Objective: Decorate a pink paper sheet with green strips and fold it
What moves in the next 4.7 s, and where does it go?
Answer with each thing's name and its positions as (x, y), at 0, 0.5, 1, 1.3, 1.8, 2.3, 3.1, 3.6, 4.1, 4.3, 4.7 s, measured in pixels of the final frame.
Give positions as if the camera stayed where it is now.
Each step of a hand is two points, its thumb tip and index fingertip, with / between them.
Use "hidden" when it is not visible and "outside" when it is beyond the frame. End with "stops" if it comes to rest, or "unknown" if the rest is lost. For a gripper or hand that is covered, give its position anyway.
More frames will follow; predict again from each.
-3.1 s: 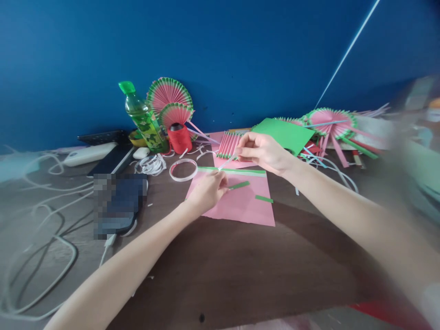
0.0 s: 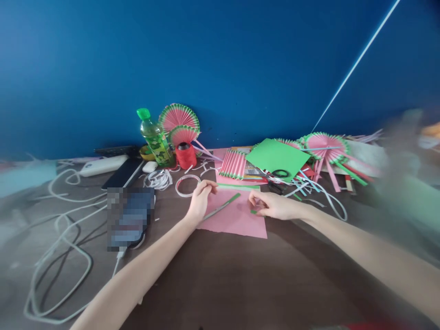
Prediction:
long green paper strip: (221, 207) (219, 199) (210, 205) stops
short green paper strip: (254, 212) (254, 191) (227, 182) (227, 174) (223, 176) (223, 175) (225, 176) (226, 175) (220, 172) stops
left hand: (210, 187)/(215, 187) (212, 187)/(216, 187) (215, 187)/(221, 190) (224, 177)/(227, 177) (217, 176)/(218, 178) (222, 174)/(223, 178) (223, 175)/(225, 179) (224, 176)/(227, 179) (215, 172)/(219, 174) (214, 169)/(217, 174) (220, 169)/(218, 174)
right hand: (260, 213)/(258, 206) (249, 201)/(252, 191) (230, 185)/(237, 174) (226, 178)/(232, 169) (227, 177)/(224, 173) (225, 179)/(229, 172) (227, 175)/(235, 173) (225, 175)/(234, 173) (225, 177)/(233, 175) (224, 177)/(231, 175) (226, 181)/(226, 182)

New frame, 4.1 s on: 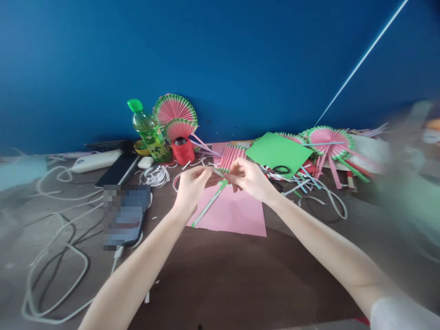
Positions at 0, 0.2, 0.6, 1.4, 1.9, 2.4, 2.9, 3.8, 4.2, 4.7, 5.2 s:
long green paper strip: (210, 204) (210, 204) (210, 204) (210, 204) (221, 186) (220, 185) (218, 187) (211, 215) (212, 216) (215, 215) (216, 216)
short green paper strip: (219, 172) (218, 171) (221, 173) (221, 179) (228, 166) (227, 173) (225, 174) stops
left hand: (214, 171)/(218, 173) (213, 168)/(216, 173) (219, 168)/(217, 173) (217, 179)/(222, 176) (218, 189)/(217, 188) (217, 188)/(219, 187) (215, 189)/(220, 184) (219, 184)/(223, 186) (221, 185)/(226, 185) stops
right hand: (224, 176)/(233, 175) (223, 177)/(231, 174) (225, 180)/(225, 181) (228, 184)/(227, 185) (233, 175)/(234, 174) (228, 179)/(231, 182) (225, 178)/(226, 181) (225, 180)/(226, 178) (227, 177)/(228, 178) stops

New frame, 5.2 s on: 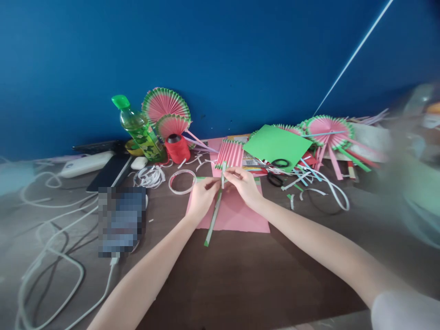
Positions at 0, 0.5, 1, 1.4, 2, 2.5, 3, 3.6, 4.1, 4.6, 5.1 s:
long green paper strip: (214, 215) (215, 215) (215, 215) (214, 217) (212, 214) (213, 210) (208, 211) (204, 222) stops
right hand: (224, 174)/(224, 174) (224, 174)/(224, 175) (223, 175)/(223, 176) (224, 174)/(223, 177) (228, 170)/(229, 177) (226, 172)/(231, 179) (234, 165)/(236, 166) (224, 180)/(220, 182) (224, 181)/(220, 183) (223, 183)/(221, 185) (226, 179)/(223, 181)

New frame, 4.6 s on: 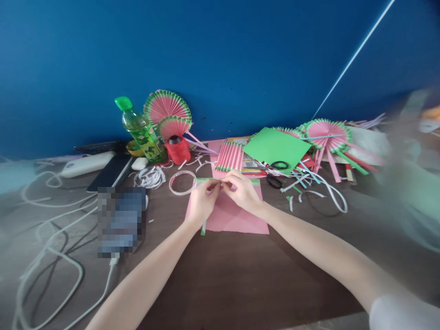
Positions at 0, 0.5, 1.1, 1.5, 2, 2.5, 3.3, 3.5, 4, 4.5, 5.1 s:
long green paper strip: (204, 224) (204, 224) (207, 201) (205, 200) (208, 195) (219, 166) (221, 171) stops
short green paper strip: (219, 182) (220, 181) (217, 173) (213, 172) (218, 168) (227, 162) (229, 162) (230, 159) (231, 160) (231, 160) (233, 157)
white tape backing strip: hidden (223, 180) (255, 143) (277, 137) (247, 160) hidden hidden hidden hidden hidden hidden
left hand: (218, 186)/(222, 184) (218, 186)/(222, 183) (214, 180)/(215, 182) (212, 177)/(215, 172) (218, 176)/(215, 172) (219, 177)/(212, 173) (219, 176)/(221, 178) (219, 176)/(219, 180) (217, 174)/(219, 179) stops
right hand: (224, 184)/(222, 187) (226, 180)/(223, 182) (265, 144)/(261, 144) (283, 142)/(275, 141) (247, 156)/(243, 162) (221, 174)/(226, 179) (223, 171)/(227, 179) (223, 173)/(226, 181) (220, 175)/(224, 184) (220, 176)/(225, 183) (225, 170)/(228, 177)

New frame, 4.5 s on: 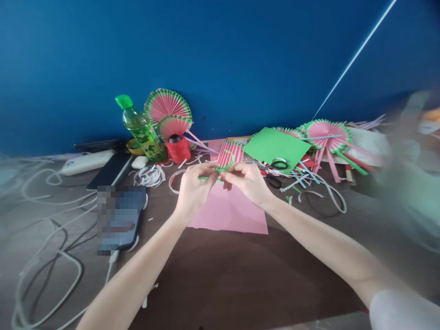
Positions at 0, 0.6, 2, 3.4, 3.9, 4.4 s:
long green paper strip: (219, 171) (219, 169) (219, 169) (220, 205) (234, 205) (231, 216)
short green paper strip: (231, 159) (233, 156) (232, 157) (232, 182) (258, 193) (265, 219)
left hand: (217, 174)/(219, 178) (217, 174)/(222, 177) (216, 174)/(220, 177) (220, 195)/(223, 204) (224, 218)/(221, 222) (204, 219)/(211, 219)
right hand: (220, 174)/(225, 182) (225, 169)/(227, 176) (225, 169)/(228, 174) (235, 188)/(230, 185) (252, 203)/(245, 199) (251, 219)/(247, 212)

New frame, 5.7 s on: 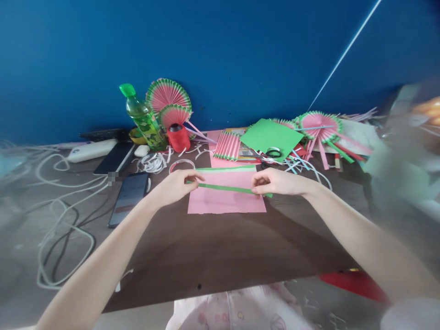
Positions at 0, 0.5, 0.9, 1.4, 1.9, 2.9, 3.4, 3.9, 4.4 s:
long green paper strip: (227, 188) (231, 187) (231, 188) (230, 185) (236, 169) (228, 173) (223, 187) (222, 201) (221, 208)
short green paper strip: (265, 194) (271, 198) (271, 202) (269, 200) (258, 185) (252, 155) (254, 175) (254, 200) (255, 207)
left hand: (200, 184)/(203, 184) (207, 182)/(206, 183) (209, 180)/(207, 181) (206, 179)/(206, 178) (198, 165)/(196, 165) (209, 182)/(207, 189) (196, 198)/(199, 202) (191, 202)/(195, 202) (191, 206)/(190, 211)
right hand: (252, 193)/(255, 195) (257, 195)/(261, 197) (258, 200)/(261, 202) (254, 195)/(258, 197) (250, 178)/(252, 178) (261, 150)/(256, 158) (258, 172)/(262, 174) (257, 198)/(265, 202) (260, 205)/(268, 208)

